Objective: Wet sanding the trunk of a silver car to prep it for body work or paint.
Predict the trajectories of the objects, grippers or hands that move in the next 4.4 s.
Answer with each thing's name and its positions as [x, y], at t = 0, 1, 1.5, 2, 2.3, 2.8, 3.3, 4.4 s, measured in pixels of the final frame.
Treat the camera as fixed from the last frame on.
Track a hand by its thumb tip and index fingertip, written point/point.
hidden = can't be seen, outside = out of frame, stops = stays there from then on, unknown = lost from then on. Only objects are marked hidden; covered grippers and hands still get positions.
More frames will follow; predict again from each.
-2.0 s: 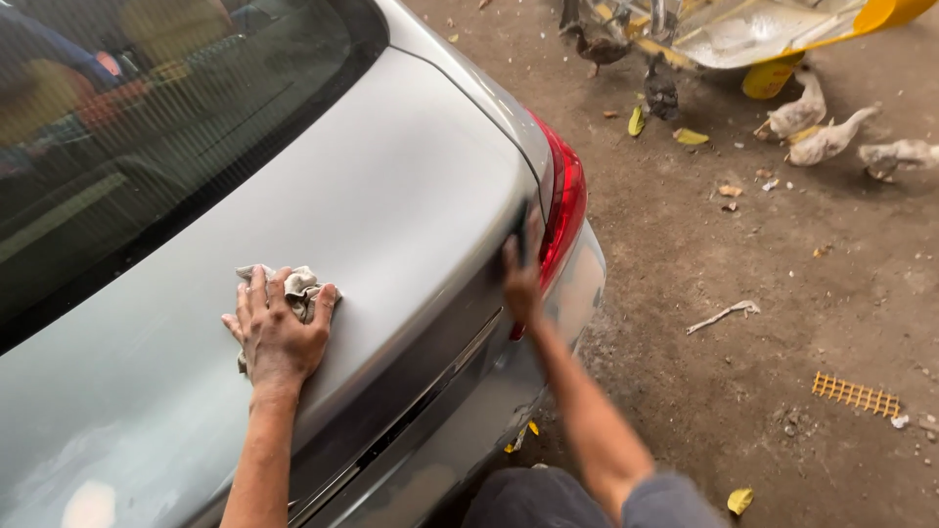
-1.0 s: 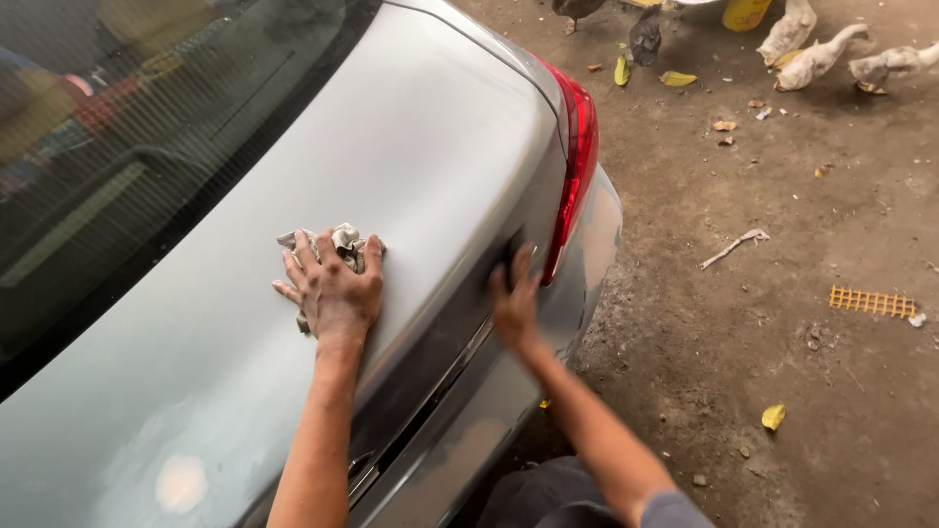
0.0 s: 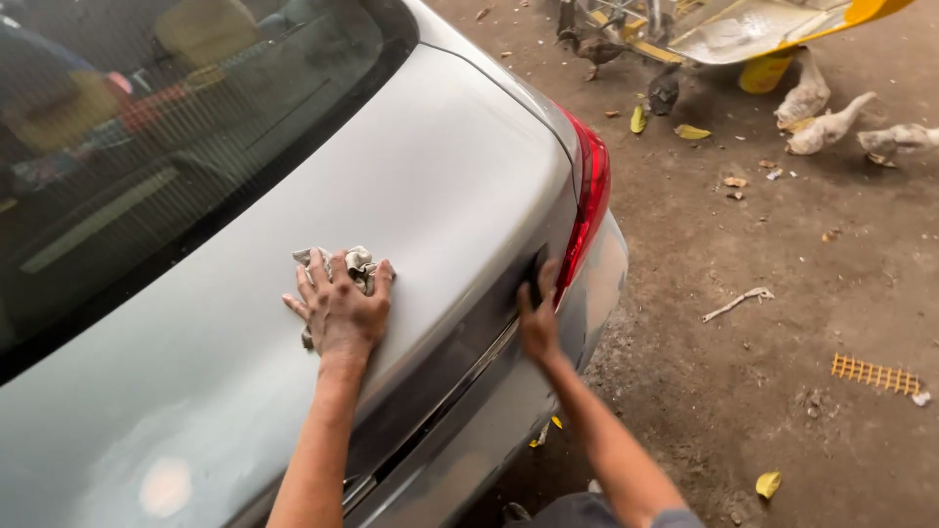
dark sandpaper piece: [536, 279] [575, 239] [567, 253] [632, 195] [639, 247] [579, 328] [515, 333] [547, 290]
crumpled off-white rag: [346, 271] [362, 279] [368, 284] [647, 300] [693, 268] [613, 159] [484, 243] [485, 254]
left hand: [385, 267]/[341, 256] [405, 272]/[355, 257] [386, 266]/[355, 263] [669, 291]/[621, 276] [665, 251]/[635, 250] [588, 321]/[548, 350] [526, 299]/[498, 352] [552, 272]/[535, 319]
right hand: [526, 289]/[546, 260] [566, 239]/[582, 211] [556, 255]/[575, 222] [652, 186]/[634, 191] [648, 242]/[623, 242] [625, 163]/[586, 175] [500, 247]/[465, 258] [512, 269]/[462, 270]

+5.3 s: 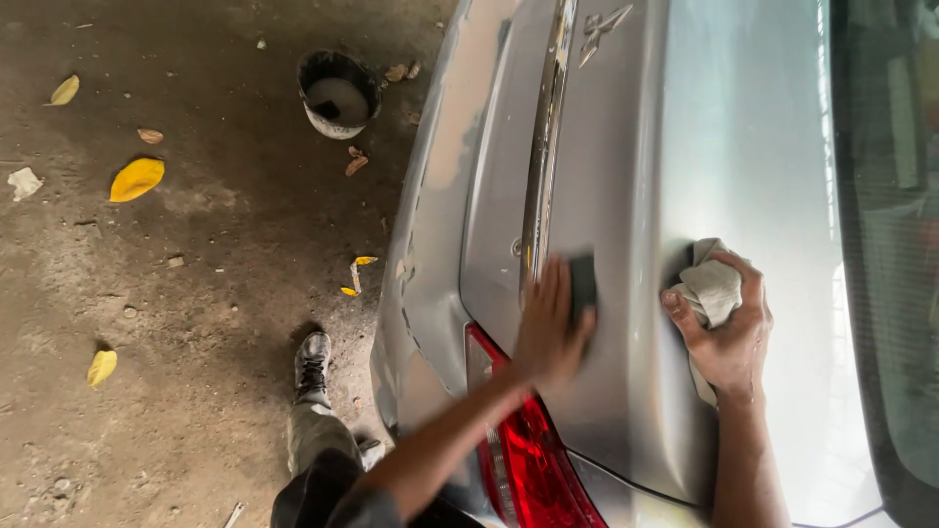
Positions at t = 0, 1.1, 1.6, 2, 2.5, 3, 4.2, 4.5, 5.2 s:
dark sandpaper piece: [580, 287] [604, 279] [631, 379] [642, 351] [649, 497] [616, 468] [595, 207] [592, 269] [602, 198]
crumpled off-white rag: [709, 289] [695, 292] [707, 281] [720, 283] [725, 287] [717, 293] [718, 276] [724, 266] [733, 262]
left hand: [593, 310]/[562, 259] [623, 296]/[591, 242] [650, 416]/[613, 341] [656, 390]/[627, 318] [635, 499]/[647, 441] [606, 505]/[642, 459] [605, 219]/[585, 191] [601, 273]/[589, 236] [607, 211]/[587, 180]
right hand: [663, 292]/[722, 255] [654, 295]/[704, 260] [664, 275]/[721, 250] [700, 274]/[719, 251] [713, 273]/[727, 254] [700, 284]/[715, 261] [694, 270]/[721, 251] [693, 257]/[726, 245] [704, 252]/[736, 242]

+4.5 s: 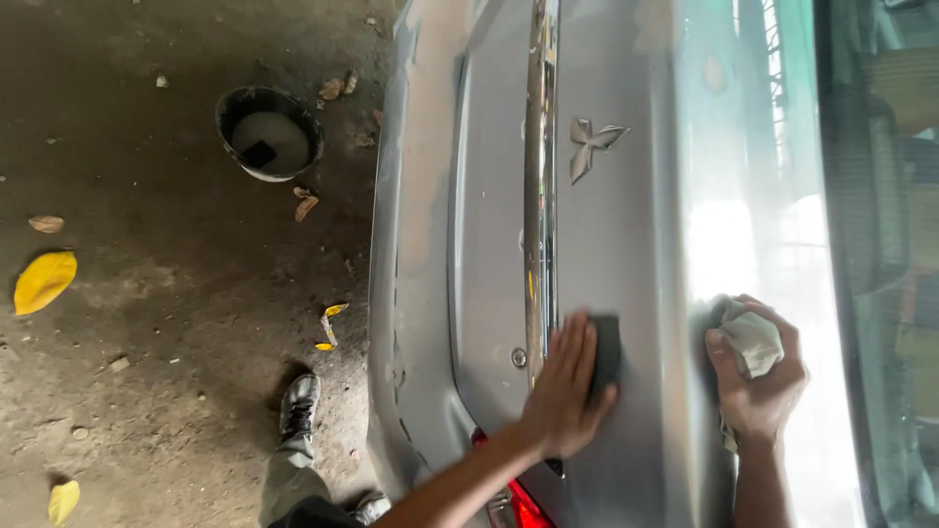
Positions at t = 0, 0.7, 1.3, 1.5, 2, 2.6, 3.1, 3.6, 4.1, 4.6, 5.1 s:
dark sandpaper piece: [602, 353] [592, 255] [591, 273] [590, 219] [583, 219] [586, 328] [589, 400] [591, 410] [590, 330] [606, 179] [607, 180]
crumpled off-white rag: [751, 340] [760, 334] [762, 323] [756, 326] [747, 304] [745, 278] [735, 263] [724, 264] [752, 308] [749, 323] [749, 327]
left hand: [615, 366]/[587, 304] [603, 276]/[569, 230] [603, 301]/[573, 244] [598, 236]/[565, 188] [591, 243]/[558, 197] [597, 354]/[561, 298] [598, 431]/[560, 363] [599, 441]/[565, 376] [597, 361]/[571, 300] [618, 204]/[586, 158] [620, 210]/[592, 156]
right hand: [715, 332]/[748, 310] [725, 323]/[758, 303] [728, 315]/[761, 295] [720, 322]/[753, 302] [714, 302]/[745, 282] [723, 287]/[739, 260] [712, 272]/[727, 245] [697, 268]/[721, 246] [715, 297]/[748, 280] [716, 314]/[748, 291] [714, 319]/[746, 290]

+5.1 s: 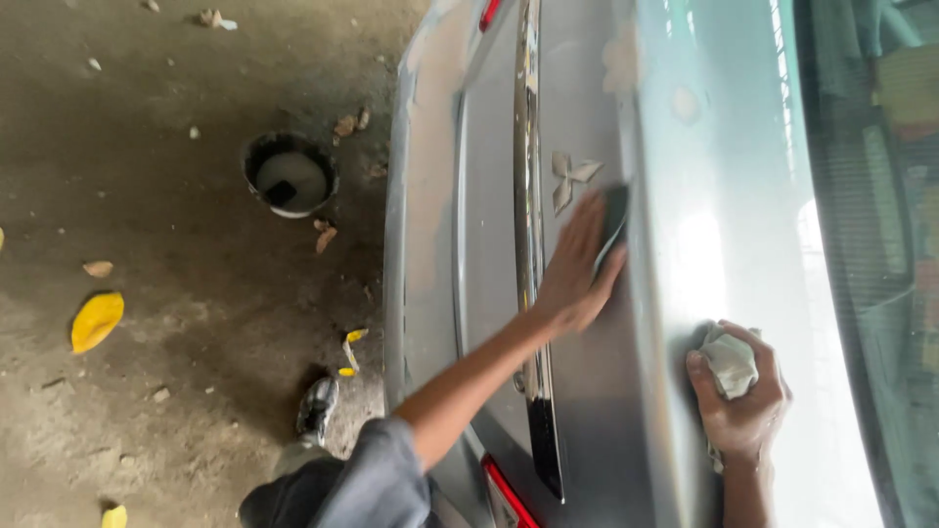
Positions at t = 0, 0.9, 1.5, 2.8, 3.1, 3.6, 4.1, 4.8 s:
dark sandpaper piece: [612, 220] [630, 318] [617, 192] [667, 219] [643, 234] [617, 234] [571, 217] [587, 201]
crumpled off-white rag: [728, 362] [732, 369] [732, 370] [737, 373] [735, 364] [734, 369] [723, 393] [722, 455]
left hand: [620, 249]/[600, 196] [639, 340]/[628, 275] [638, 229]/[596, 196] [671, 251]/[649, 196] [656, 255]/[628, 207] [616, 258]/[599, 214] [583, 226]/[563, 197] [595, 215]/[571, 185]
right hand: [697, 352]/[728, 329] [701, 359]/[734, 334] [701, 361]/[733, 338] [704, 360]/[738, 346] [702, 354]/[734, 340] [706, 361]/[733, 344] [690, 380]/[714, 369] [695, 441]/[713, 424]

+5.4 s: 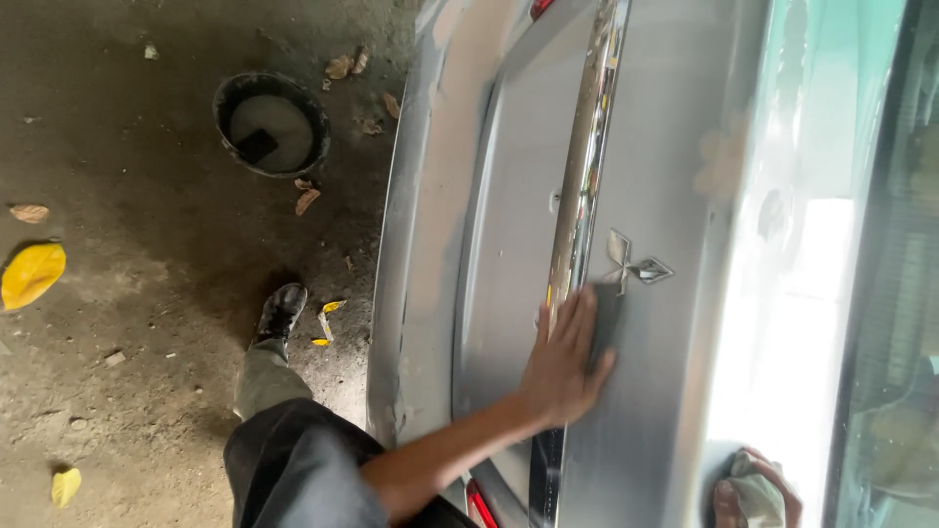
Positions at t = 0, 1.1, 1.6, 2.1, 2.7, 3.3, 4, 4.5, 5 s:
dark sandpaper piece: [602, 317] [561, 276] [571, 282] [611, 250] [608, 219] [569, 323] [566, 241] [577, 270] [577, 274]
crumpled off-white rag: [754, 494] [762, 507] [767, 507] [780, 498] [768, 494] [773, 480] [763, 476] [760, 477] [760, 469]
left hand: [613, 354]/[588, 294] [568, 290]/[542, 266] [589, 278]/[580, 266] [623, 244]/[613, 240] [617, 217]/[607, 214] [587, 320]/[577, 314] [568, 242]/[569, 230] [578, 274]/[581, 262] [584, 279]/[589, 259]
right hand: [726, 477]/[754, 458] [730, 487]/[762, 474] [734, 486]/[769, 471] [742, 479]/[770, 467] [734, 474]/[762, 458] [737, 460]/[771, 446] [731, 457]/[763, 444] [728, 456]/[760, 445] [727, 448]/[759, 435]

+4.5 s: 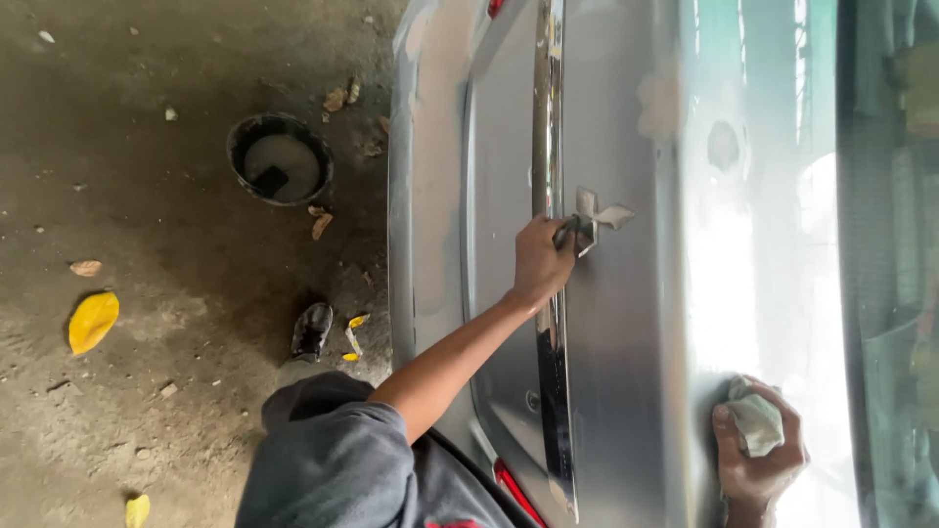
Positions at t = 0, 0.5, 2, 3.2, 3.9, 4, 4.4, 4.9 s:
dark sandpaper piece: [572, 230] [572, 234] [578, 215] [568, 150] [597, 214] [586, 200] [563, 179] [591, 193]
crumpled off-white rag: [754, 419] [753, 411] [751, 419] [767, 423] [724, 365] [742, 364] [725, 351] [732, 349]
left hand: [573, 233]/[576, 223] [579, 238]/[583, 219] [574, 229]/[578, 213] [580, 157]/[590, 149] [581, 208]/[603, 189] [571, 200]/[589, 180] [578, 184]/[588, 172] [592, 188]/[600, 176]
right hand: [722, 401]/[753, 390] [721, 393]/[752, 379] [720, 400]/[753, 389] [740, 403]/[774, 403] [703, 367]/[737, 354] [714, 363]/[754, 351] [702, 352]/[739, 339] [708, 344]/[745, 336]

